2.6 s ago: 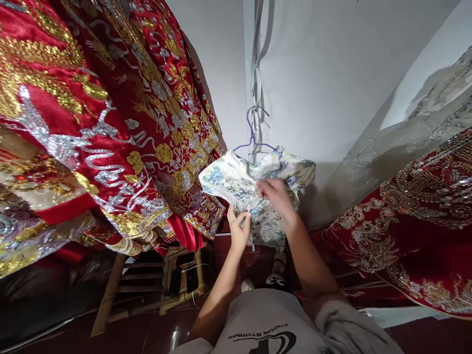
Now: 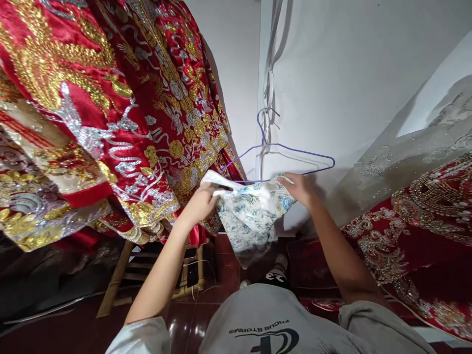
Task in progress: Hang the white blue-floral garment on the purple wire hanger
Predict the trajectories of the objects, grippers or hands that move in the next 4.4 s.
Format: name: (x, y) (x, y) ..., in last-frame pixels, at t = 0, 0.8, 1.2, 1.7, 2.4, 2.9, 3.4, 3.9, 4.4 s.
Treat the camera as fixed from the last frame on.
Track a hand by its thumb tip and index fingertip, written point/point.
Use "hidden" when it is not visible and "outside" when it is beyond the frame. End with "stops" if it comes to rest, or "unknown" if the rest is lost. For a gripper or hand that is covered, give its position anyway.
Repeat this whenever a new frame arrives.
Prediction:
white blue-floral garment: (251, 213) (253, 207) (274, 200) (284, 194) (233, 231) (260, 210) (256, 185) (259, 190) (265, 188)
purple wire hanger: (268, 157) (266, 157) (260, 148) (263, 130) (258, 180) (271, 148) (274, 156) stops
left hand: (219, 194)/(220, 198) (226, 162)/(234, 156) (235, 151)/(238, 152) (256, 120)/(256, 130) (261, 164)/(262, 170) (222, 158)/(218, 151) (235, 197)/(238, 201) (255, 217)/(251, 211) (253, 218)/(252, 211)
right hand: (278, 178)/(288, 187) (286, 194)/(291, 169) (306, 163)/(296, 171) (290, 147)/(278, 147) (273, 172)/(269, 175) (286, 142)/(284, 147) unknown

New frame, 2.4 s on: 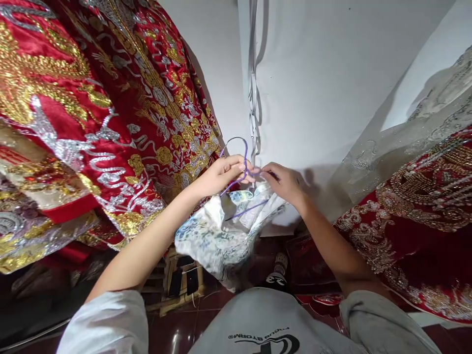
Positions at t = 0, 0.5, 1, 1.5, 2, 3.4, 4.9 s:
white blue-floral garment: (225, 234) (252, 212) (249, 186) (252, 191) (258, 189) (255, 195) (264, 229)
purple wire hanger: (243, 182) (254, 150) (257, 158) stops
left hand: (249, 166)/(251, 171) (212, 161)/(207, 155) (228, 200)/(232, 203) (249, 218)/(245, 212) (248, 219)/(246, 212) (255, 219)/(256, 224) (257, 200)/(258, 202)
right hand: (262, 172)/(259, 176) (273, 142)/(273, 147) unknown

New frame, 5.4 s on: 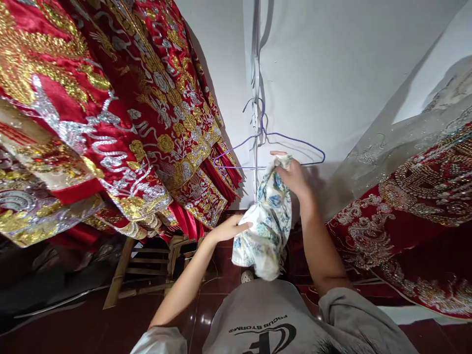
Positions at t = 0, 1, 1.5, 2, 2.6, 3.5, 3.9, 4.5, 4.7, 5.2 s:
white blue-floral garment: (265, 224) (256, 197) (273, 198) (282, 199) (241, 235) (254, 183) (248, 179) (256, 181) stops
purple wire hanger: (265, 146) (264, 148) (261, 144) (274, 133) (251, 179) (251, 140) (247, 141) (243, 137) stops
left hand: (254, 225)/(254, 228) (228, 153)/(237, 152) (239, 141)/(246, 141) (267, 122)/(264, 133) (264, 163)/(257, 174) (253, 120)/(251, 132) (254, 122)/(252, 128) (253, 198)/(253, 199) (255, 201)/(255, 202) (254, 201)/(253, 205)
right hand: (274, 168)/(270, 166) (293, 173)/(300, 153) unknown

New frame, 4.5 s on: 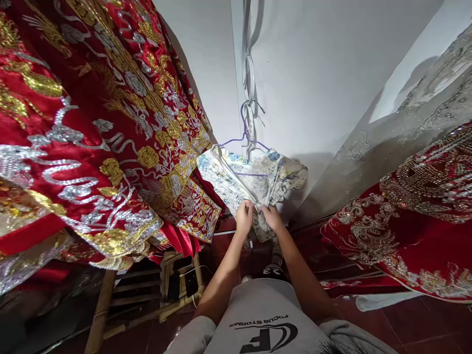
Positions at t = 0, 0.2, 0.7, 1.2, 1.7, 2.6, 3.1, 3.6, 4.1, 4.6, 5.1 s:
white blue-floral garment: (252, 187) (253, 187) (250, 186) (254, 190) (252, 190) (255, 196) (256, 192) (267, 191) (253, 208) (240, 227) (265, 234)
left hand: (252, 205)/(252, 206) (254, 208)/(254, 209) (253, 209)/(253, 213) (252, 212)/(251, 219) (252, 192)/(250, 197) (249, 170)/(249, 173) (252, 171)/(251, 175) (232, 169)/(211, 158) (213, 178)/(212, 177) (264, 232)/(264, 234) (256, 230)/(247, 236)
right hand: (262, 206)/(264, 212) (266, 206)/(270, 212) (262, 207)/(268, 213) (255, 216)/(257, 225) (253, 213)/(257, 218) (255, 161)/(252, 164) (255, 158)/(253, 162) (322, 163)/(314, 165) (290, 193)/(290, 199) (245, 207)/(248, 218) (265, 207)/(260, 210)

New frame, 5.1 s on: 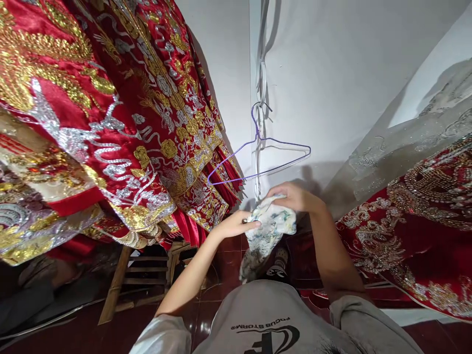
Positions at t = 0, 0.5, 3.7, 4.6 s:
white blue-floral garment: (267, 228) (258, 208) (261, 208) (252, 196)
purple wire hanger: (258, 153) (258, 153) (219, 169) (270, 132)
left hand: (259, 223)/(250, 229) (222, 194)/(216, 194) (227, 158)/(229, 166) unknown
right hand: (269, 202)/(264, 204) (280, 175)/(276, 175) (253, 189)/(255, 196) (301, 153)/(303, 159)

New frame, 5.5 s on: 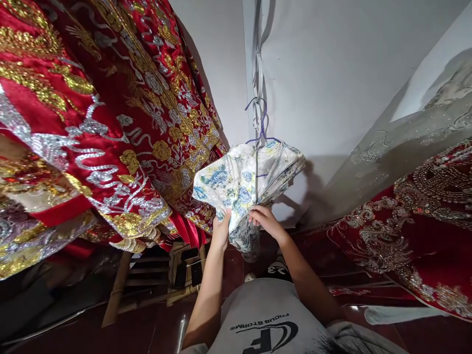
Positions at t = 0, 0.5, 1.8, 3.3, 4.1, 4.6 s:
white blue-floral garment: (247, 189) (248, 186) (256, 182) (262, 217) (270, 197) (272, 205)
left hand: (230, 208)/(228, 204) (244, 219)/(233, 212) (197, 165)/(201, 166) (230, 234)/(227, 234) (225, 161)/(234, 157) (241, 148)/(245, 144)
right hand: (249, 212)/(250, 217) (257, 218)/(259, 224) (265, 197)/(268, 204) (272, 174)/(272, 174) (300, 177)/(309, 153) (295, 163)/(297, 166)

